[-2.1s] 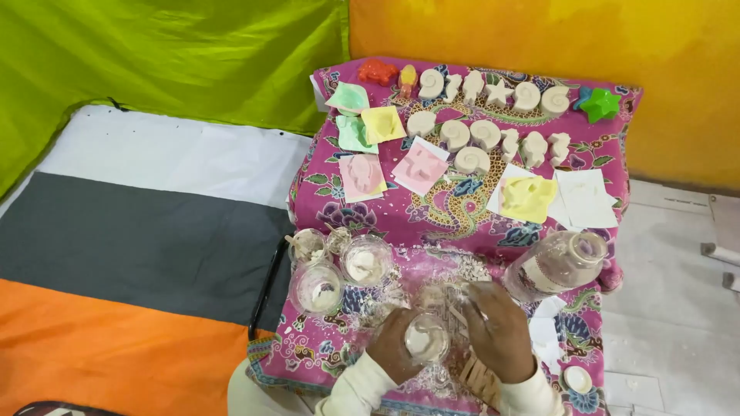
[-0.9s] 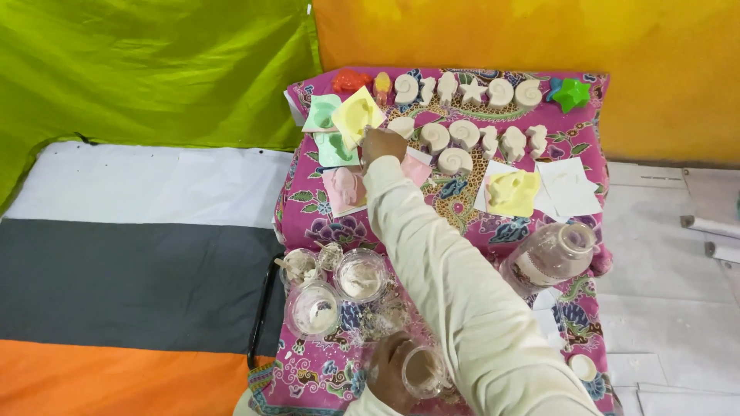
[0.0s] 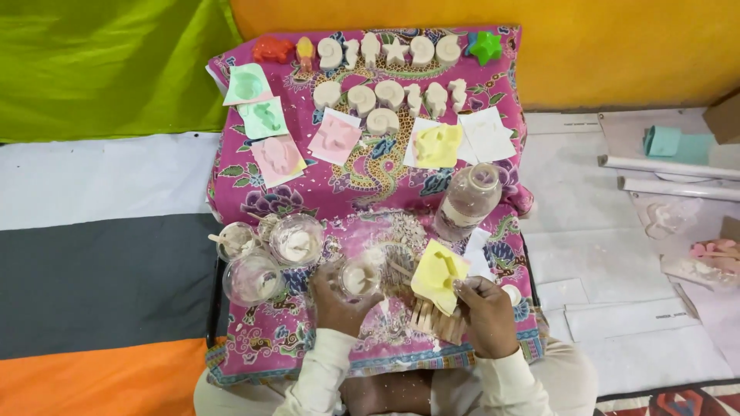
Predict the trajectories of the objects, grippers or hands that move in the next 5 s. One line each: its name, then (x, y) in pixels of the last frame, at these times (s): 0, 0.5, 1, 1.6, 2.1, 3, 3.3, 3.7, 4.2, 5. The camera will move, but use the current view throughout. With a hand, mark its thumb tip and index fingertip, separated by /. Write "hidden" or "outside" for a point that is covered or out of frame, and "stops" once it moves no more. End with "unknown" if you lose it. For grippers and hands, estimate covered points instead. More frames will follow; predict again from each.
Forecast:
yellow silicone shell mold: (439, 276) (429, 294) (438, 322) (435, 302) (444, 289) (471, 294) (470, 288) (468, 297) (453, 293) (457, 308)
left hand: (380, 296)/(336, 264) (432, 300)/(418, 289) (430, 335)/(424, 321) (408, 286)/(409, 281) (420, 297)/(419, 290) (416, 283)/(425, 259) (450, 295)/(455, 290) (439, 297)/(445, 301) (427, 296)/(434, 288) (436, 297)/(446, 299)
right hand: (461, 285)/(456, 288) (447, 308)/(454, 308) (454, 324)/(443, 302) (489, 284)/(465, 295) (451, 309)/(459, 268) (485, 309)/(488, 288) (472, 309)/(483, 285) (476, 303)/(484, 263) (462, 294)/(483, 260) (451, 316)/(448, 280)

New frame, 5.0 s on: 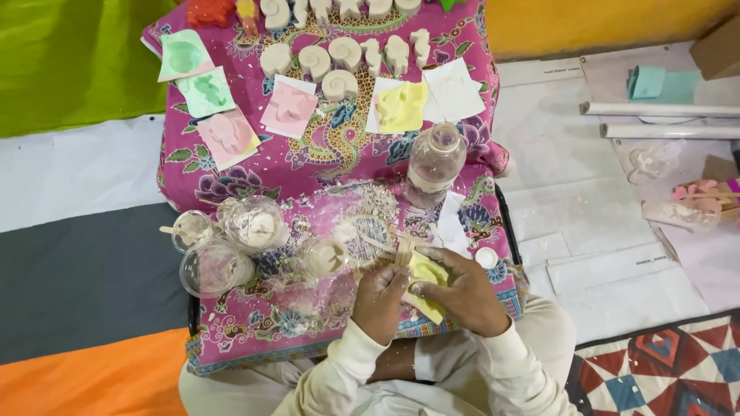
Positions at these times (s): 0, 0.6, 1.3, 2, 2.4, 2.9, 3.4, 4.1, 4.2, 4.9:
yellow silicone shell mold: (427, 284) (422, 279) (368, 333) (321, 281) (334, 263) (331, 257) stops
small clear cup of plaster mix: (325, 257) (325, 257) (325, 257) (356, 245) (403, 253) (345, 286) (337, 294) (325, 286) stops
wooden stirring stick: (327, 264) (327, 264) (327, 264) (327, 264) (327, 264) (328, 293) (317, 303) (311, 313) (316, 296) (327, 282)
left hand: (405, 274)/(417, 275) (404, 270)/(400, 277) (353, 337)/(338, 310) (322, 294)/(308, 286) (355, 298)/(315, 269) (356, 297)/(331, 261) (344, 287)/(326, 265) (336, 284)/(310, 258) stops
right hand: (421, 292)/(418, 254) (448, 267)/(433, 246) (401, 288)/(403, 246) (347, 269)/(357, 224) (389, 277)/(402, 226) (362, 323)/(364, 274) (363, 315)/(359, 303) (348, 321)/(346, 312) (358, 308)/(355, 299) (353, 294)/(344, 283)

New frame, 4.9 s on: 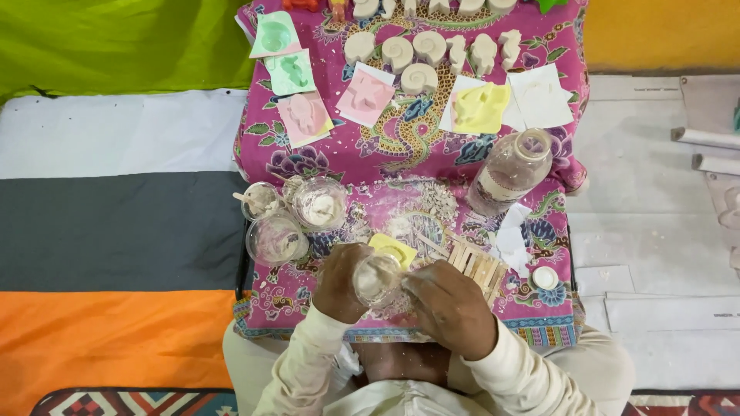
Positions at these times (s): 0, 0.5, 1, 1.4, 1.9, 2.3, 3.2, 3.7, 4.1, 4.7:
small clear cup of plaster mix: (377, 281) (379, 275) (366, 255) stops
wooden stirring stick: (402, 276) (387, 281) (407, 252) (415, 250) (415, 254) (417, 262) (411, 268) (422, 248) (424, 248) (428, 253)
left hand: (386, 280)/(371, 253) (377, 275)/(368, 253) (350, 260)/(352, 245) (354, 248)/(354, 240) (359, 243)/(357, 234) (357, 247)/(358, 233) (350, 251)/(353, 233) (349, 250)/(357, 234) (351, 246)/(366, 230) (351, 238)/(368, 231)
right hand: (409, 293)/(403, 280) (411, 299)/(407, 287) (423, 261)/(419, 261) (428, 261)/(423, 260) (426, 264)/(421, 261) (427, 273)/(422, 271) (404, 277)/(400, 270) (410, 258)/(402, 248) (421, 252)/(412, 244) (423, 256)/(415, 251)

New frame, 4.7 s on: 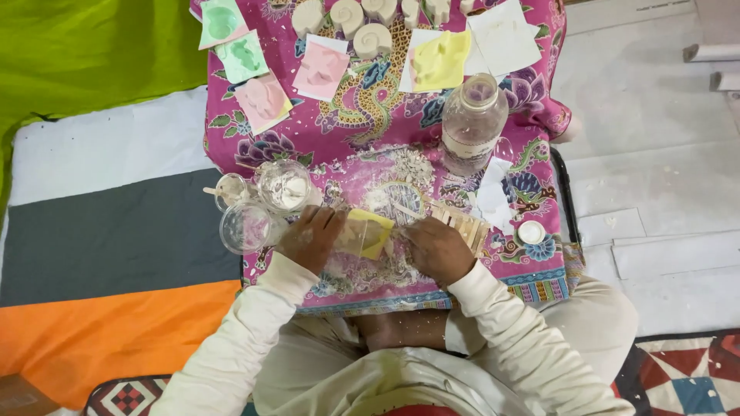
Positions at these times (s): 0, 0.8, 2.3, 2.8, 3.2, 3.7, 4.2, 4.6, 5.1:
wooden stirring stick: (392, 236) (382, 247) (374, 236) (369, 240) (381, 232) (374, 227) (365, 251) (374, 252) (387, 250)
left hand: (331, 226)/(345, 217) (320, 234)/(328, 220) (331, 222)/(341, 210) (329, 222)/(338, 209) (324, 230)/(336, 211) (324, 227)/(341, 213) (328, 223)/(343, 211) (329, 220)/(335, 213) (325, 220)/(331, 210)
right hand: (410, 233)/(403, 229) (395, 253)/(384, 248) (384, 237)/(376, 237) (384, 240)/(376, 237) (391, 233)/(383, 228) (389, 231)/(382, 228) (378, 259)/(378, 265) (392, 258)/(392, 274) (401, 255)/(397, 255)

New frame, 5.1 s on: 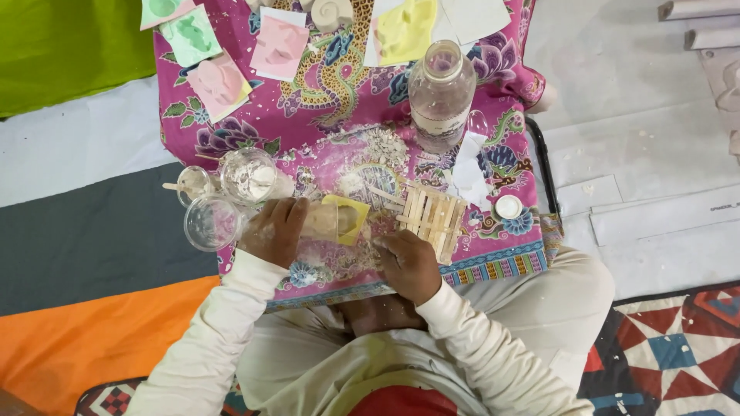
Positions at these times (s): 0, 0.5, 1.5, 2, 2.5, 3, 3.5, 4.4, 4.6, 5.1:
wooden stirring stick: (364, 239) (358, 212) (357, 245) (367, 240) (367, 208) (378, 209) (379, 210) (349, 233) stops
right hand: (379, 243)/(375, 244) (371, 210)/(365, 210) (367, 251)/(354, 248) (385, 246)/(374, 245) (383, 210)/(371, 208) (401, 209)/(392, 207) (399, 213)/(392, 211) (357, 235)/(352, 238) (363, 234)/(358, 235) (381, 237)/(373, 234)

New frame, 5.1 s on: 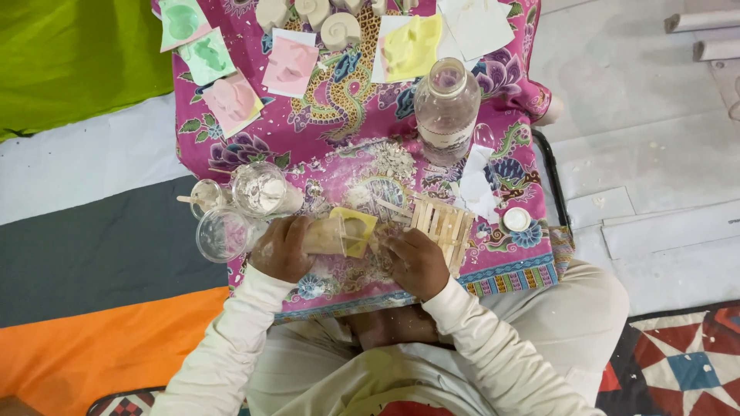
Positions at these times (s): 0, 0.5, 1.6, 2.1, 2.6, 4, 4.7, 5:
wooden stirring stick: (363, 239) (356, 217) (369, 234) (365, 233) (371, 237) (387, 230) (366, 220) (367, 218)
left hand: (317, 229)/(309, 219) (318, 228)/(318, 218) (316, 232)/(311, 215) (314, 230)/(308, 217) (309, 237)/(303, 221) (315, 234)/(307, 217) (332, 240)/(305, 216) (335, 236)/(303, 216)
right hand: (391, 246)/(383, 242) (375, 219)/(363, 214) (382, 241)/(375, 239) (385, 243)/(379, 242) (402, 242)/(397, 238) (411, 235)/(406, 232) (401, 226)/(389, 219) (400, 231)/(389, 222)

